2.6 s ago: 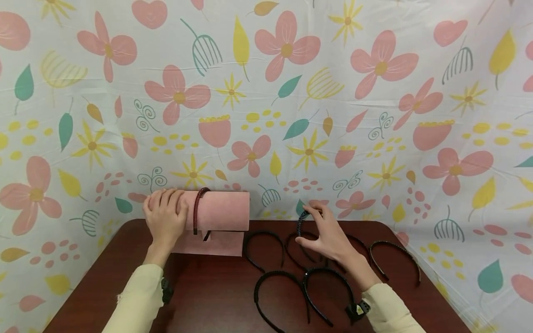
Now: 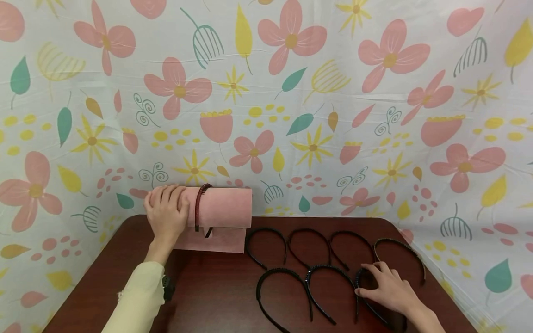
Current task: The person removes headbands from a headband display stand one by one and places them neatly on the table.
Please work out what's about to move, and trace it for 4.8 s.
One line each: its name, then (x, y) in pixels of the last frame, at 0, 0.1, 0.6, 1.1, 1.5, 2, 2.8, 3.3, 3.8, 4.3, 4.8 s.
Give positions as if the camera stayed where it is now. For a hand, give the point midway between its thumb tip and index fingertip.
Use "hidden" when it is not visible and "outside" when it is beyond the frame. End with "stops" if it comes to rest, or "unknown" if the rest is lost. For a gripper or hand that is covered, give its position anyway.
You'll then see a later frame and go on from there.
dark blue toothed headband: (369, 292) (369, 292) (373, 299) (385, 303) stops
right hand: (367, 276) (367, 277) (366, 280) (361, 264) (350, 253) (334, 243) (305, 224) (281, 209) (260, 197) (234, 191) (214, 189)

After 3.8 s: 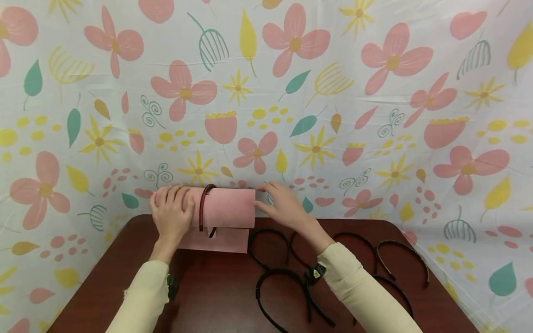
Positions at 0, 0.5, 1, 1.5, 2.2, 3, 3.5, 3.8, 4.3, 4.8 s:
dark red toothed headband: (203, 205) (203, 205) (203, 205) (203, 206) (209, 208) (222, 208) (235, 207) (240, 208) (253, 208) (268, 208)
right hand: (263, 198) (238, 192) (218, 189) (212, 195) (217, 202) (229, 205) (241, 202) (247, 202) (260, 202) (277, 205)

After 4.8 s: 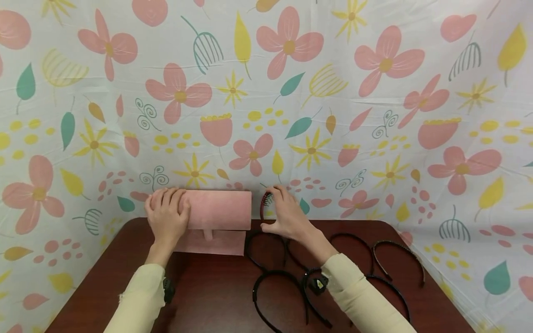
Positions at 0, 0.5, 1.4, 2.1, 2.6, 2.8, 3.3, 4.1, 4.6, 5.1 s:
dark red toothed headband: (264, 210) (281, 212) (325, 236) (344, 253) (362, 261) (366, 263) (376, 269) (389, 274) (409, 290) (412, 298)
right hand: (273, 207) (290, 209) (332, 231) (351, 248) (368, 255) (372, 258) (381, 263) (393, 267) (413, 280) (415, 288)

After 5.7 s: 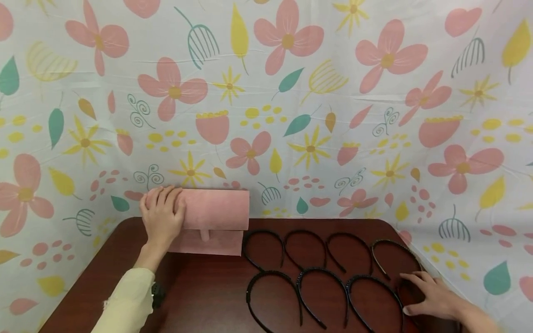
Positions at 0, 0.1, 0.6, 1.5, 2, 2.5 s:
dark red toothed headband: (411, 300) (412, 301) (421, 302) (429, 307) (435, 313) hidden
left hand: (190, 194) (190, 194) (188, 200) (187, 210) (186, 210) unknown
right hand: (413, 288) (413, 287) (412, 276) (435, 285) (438, 290) unknown

